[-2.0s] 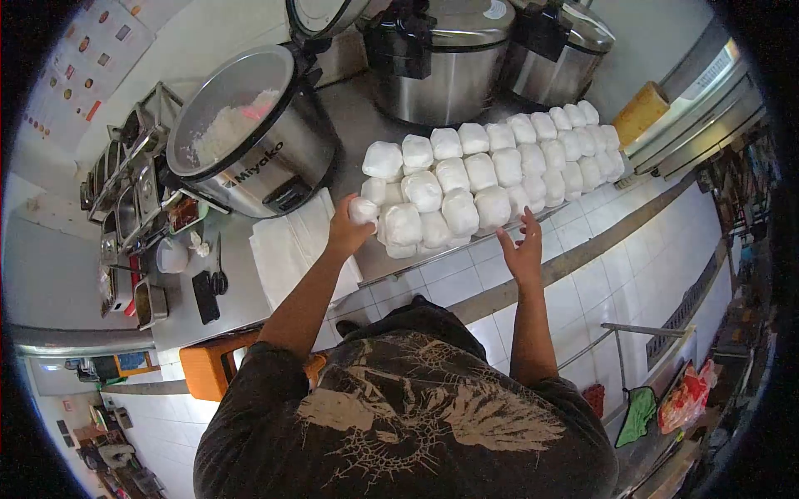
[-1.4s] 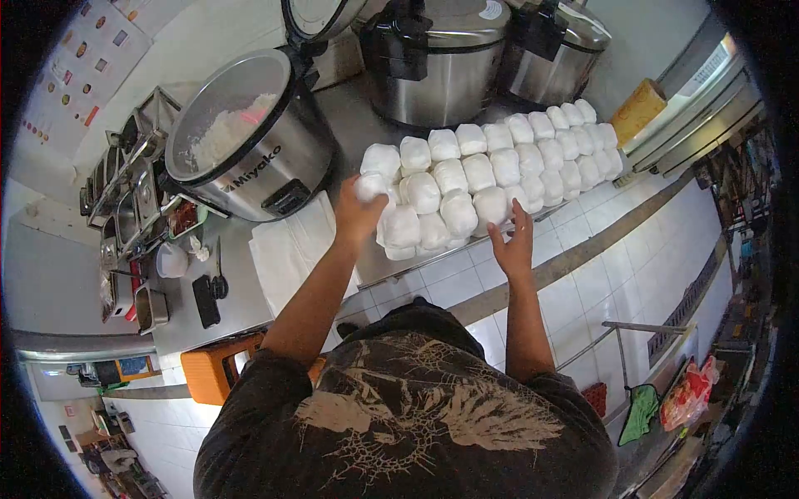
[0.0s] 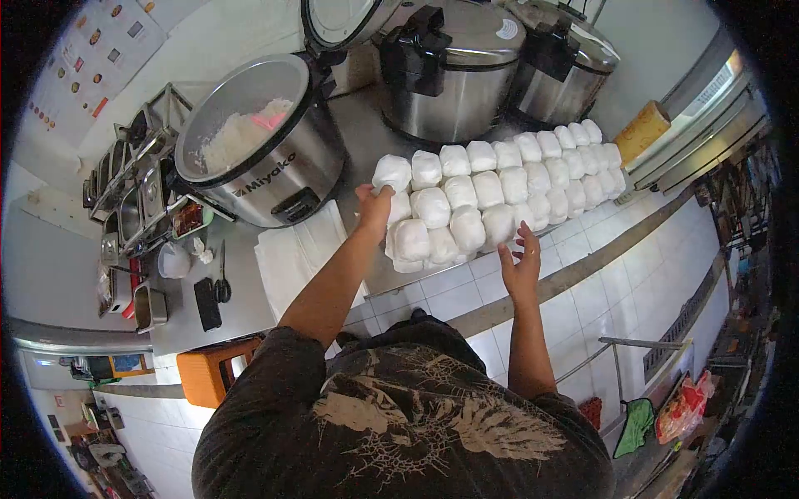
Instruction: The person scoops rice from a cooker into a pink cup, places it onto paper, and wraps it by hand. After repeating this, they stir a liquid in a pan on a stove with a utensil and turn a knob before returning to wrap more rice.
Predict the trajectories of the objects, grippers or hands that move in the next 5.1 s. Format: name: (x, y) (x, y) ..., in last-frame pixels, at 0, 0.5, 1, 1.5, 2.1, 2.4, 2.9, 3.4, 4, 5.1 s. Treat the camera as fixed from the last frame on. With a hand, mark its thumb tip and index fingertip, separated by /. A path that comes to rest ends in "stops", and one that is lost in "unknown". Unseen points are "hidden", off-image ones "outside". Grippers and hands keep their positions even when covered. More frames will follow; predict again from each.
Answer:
pink rice scoop cup: (268, 120) (268, 120) (268, 120) (268, 120) (268, 120) (268, 120) (268, 120) (268, 120) (268, 120) (313, 132)
paper-wrapped rice ball: (381, 190) (397, 189) hidden hidden hidden hidden hidden hidden hidden hidden
left hand: (390, 189)/(373, 183) (409, 191)/(379, 181) (382, 190)/(366, 185) (376, 193)/(361, 185) (396, 214)/(376, 195) (386, 213)/(370, 212) (423, 258)/(395, 231) (426, 259)/(387, 229) (350, 265)/(343, 254) (236, 171)/(244, 166)
right hand: (501, 246)/(524, 223) (506, 244)/(517, 223) (494, 232)/(516, 206) (438, 256)/(464, 242) (430, 263)/(440, 234) (433, 272)/(464, 241) (442, 258)/(449, 228) (443, 267)/(460, 232) (489, 244)/(485, 242) (271, 128)/(282, 129)

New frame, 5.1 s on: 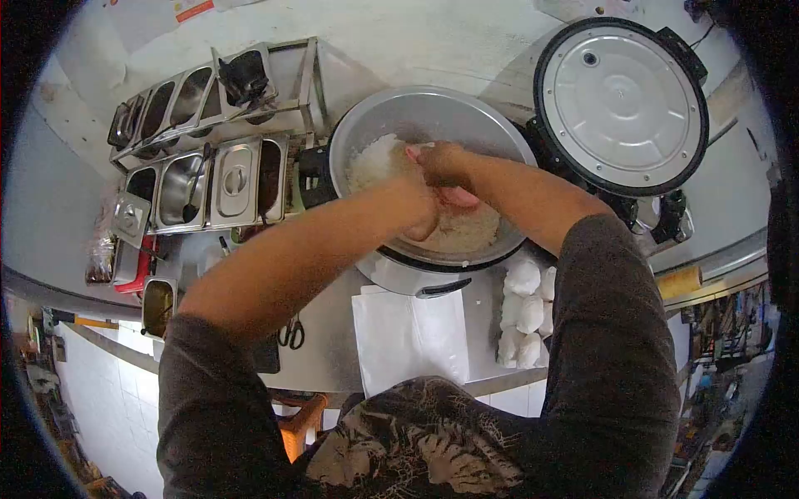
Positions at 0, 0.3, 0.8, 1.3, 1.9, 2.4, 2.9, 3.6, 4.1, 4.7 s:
pink rice scoop cup: (457, 195) (471, 201) (432, 136) (417, 221) (441, 166) (505, 198) (514, 204) (506, 208) (515, 281) (411, 355)
white rice paddle: hidden hidden (396, 140) (351, 177) (324, 146) (491, 203) (504, 205) (493, 209) hidden hidden
left hand: (405, 227)/(408, 221) (397, 220)/(400, 216) (372, 165)/(363, 152) (358, 244)/(328, 216) (322, 199)/(315, 192) (459, 241)/(456, 214) (484, 230)/(478, 215) (464, 230)/(456, 213) (435, 219)/(409, 193) (379, 391)/(382, 372)
right hand: (419, 171)/(427, 176) (470, 185)/(462, 176) (440, 140)/(439, 132) (447, 217)/(443, 212) (459, 202)/(457, 204) (516, 235)/(522, 240) (533, 251)/(525, 243) (534, 253)/(524, 245) (547, 332)/(533, 322) (448, 363)/(432, 346)

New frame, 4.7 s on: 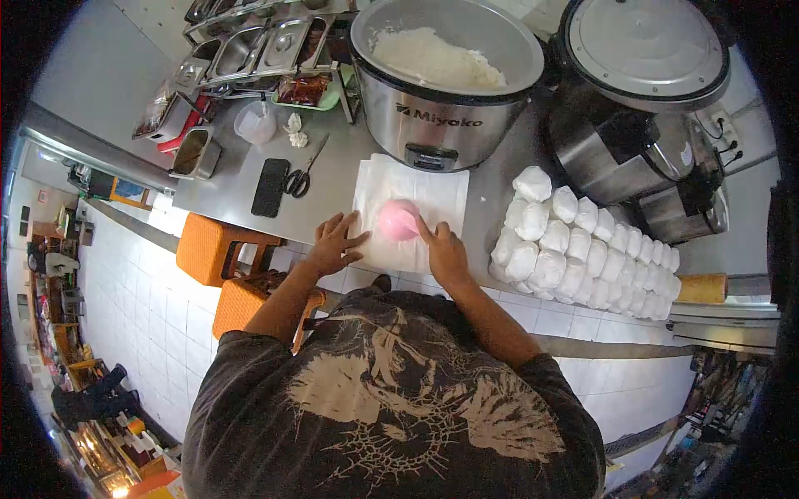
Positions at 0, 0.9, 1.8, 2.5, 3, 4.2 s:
pink rice scoop cup: (399, 221) (488, 193) stops
white rice wrapping paper: (409, 216) (401, 214) (395, 226) (402, 225) (397, 214) (399, 228)
left hand: (359, 255)/(368, 236) (362, 237)/(362, 234) (347, 249)/(355, 245) (362, 215)/(361, 208) (380, 196)/(384, 184) (379, 262)/(380, 227)
right hand: (434, 243)/(422, 217) (400, 262)/(405, 249) (434, 262)/(435, 257) (407, 253)/(403, 238) (403, 229)/(401, 203) (408, 266)/(421, 231)

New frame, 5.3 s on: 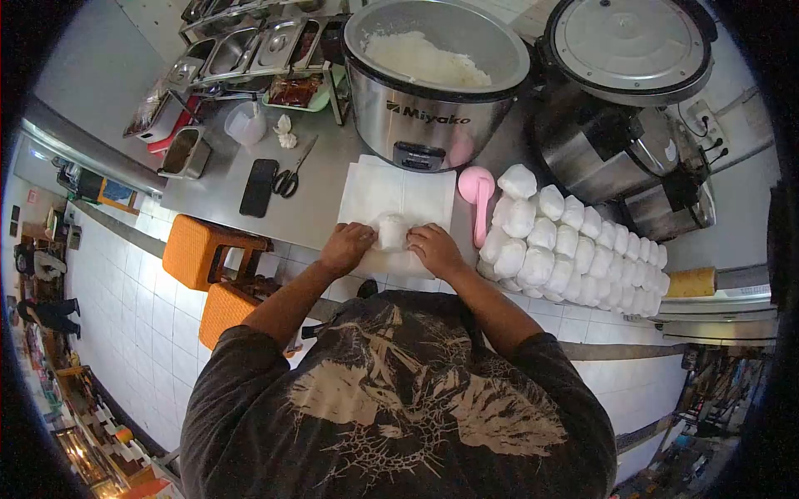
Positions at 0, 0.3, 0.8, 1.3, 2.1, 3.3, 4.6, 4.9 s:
pink rice scoop cup: (477, 192) (477, 192) (477, 192) (477, 192) (477, 192) (476, 186) (420, 76) (408, 68)
white rice wrapping paper: (392, 232) (393, 227) (393, 242) (472, 249) (582, 280) hidden hidden hidden
left hand: (368, 248)/(373, 239) (369, 230)/(372, 224) (385, 234)/(384, 226) (453, 245)/(460, 233) (523, 289)/(518, 292) (442, 51)/(432, 45) (357, 86)/(358, 91) (356, 88)/(359, 90)
right hand: (414, 250)/(410, 239) (413, 232)/(412, 227) (408, 247)/(409, 233) (471, 256)/(479, 234) (589, 273)/(592, 279) (456, 210)/(463, 207) (444, 70)/(445, 74) (419, 61)/(426, 69)

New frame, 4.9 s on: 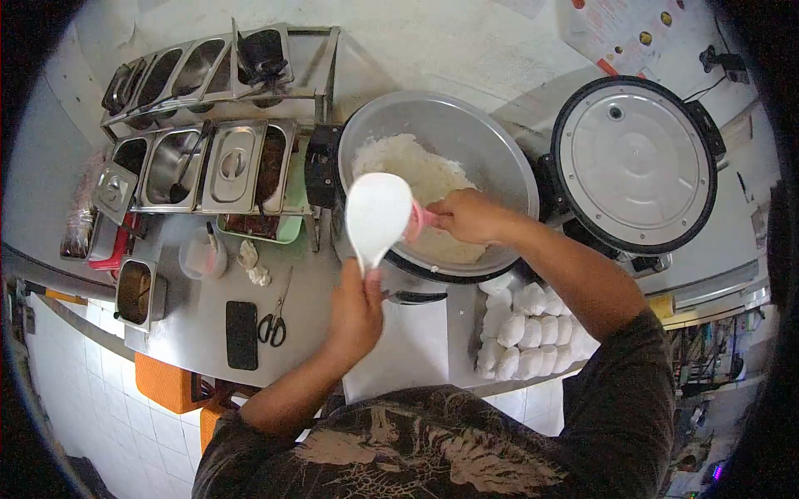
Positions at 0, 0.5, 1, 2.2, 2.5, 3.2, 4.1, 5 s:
pink rice scoop cup: (417, 221) (495, 226) (518, 225) (512, 282) (435, 337) (406, 359) (468, 327) (468, 327)
white rice paddle: (376, 218) (481, 219) (485, 209) (469, 229) (466, 233) hidden hidden hidden
white rice wrapping paper: (403, 346) (403, 346) (403, 346) (403, 346) (403, 346) (403, 346) (395, 356) (394, 361)
left hand: (371, 271)/(368, 263) (447, 269)/(468, 238) (458, 246)/(473, 221) (442, 243)/(428, 213) (374, 363)/(374, 343) (362, 385)/(363, 371) (354, 396)/(354, 386) (344, 371)/(340, 366)
right hand: (434, 218)/(437, 220) (521, 271)/(499, 253) (536, 268)/(521, 267) (545, 337)/(527, 313) (469, 366)/(465, 340) (443, 375)/(429, 365) (434, 396)/(432, 393) (408, 404)/(404, 390)

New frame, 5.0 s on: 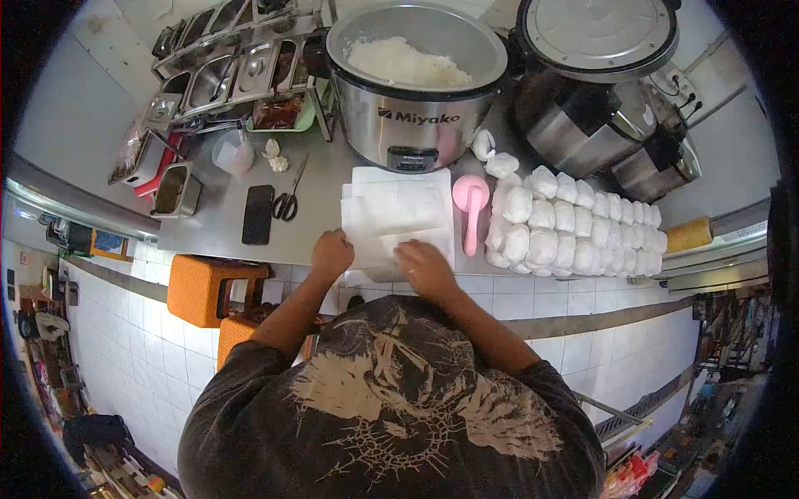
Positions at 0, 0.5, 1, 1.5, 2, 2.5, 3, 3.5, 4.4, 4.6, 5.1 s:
white rice wrapping paper: (397, 235) (398, 226) (396, 232) (394, 240) (396, 247) (400, 241) (400, 243) (398, 239) (394, 249) (407, 257) (518, 277)
left hand: (346, 242)/(343, 238) (371, 207)/(373, 197) (361, 209)/(363, 201) (380, 258)/(390, 235) (384, 277)/(379, 243) (381, 242)/(379, 229) (377, 265)/(382, 254) (375, 264)/(381, 250) (383, 246)/(393, 235) (402, 253)/(412, 245) (524, 264)/(541, 257)
right hand: (404, 270)/(398, 251) (403, 252)/(400, 230) (438, 193)/(438, 189) (407, 257)/(397, 243) (407, 275)/(418, 238) (418, 235)/(420, 231) (423, 260)/(419, 253) (415, 234)/(419, 233) (410, 254)/(411, 244) (430, 264)/(441, 252) (533, 280)/(531, 265)

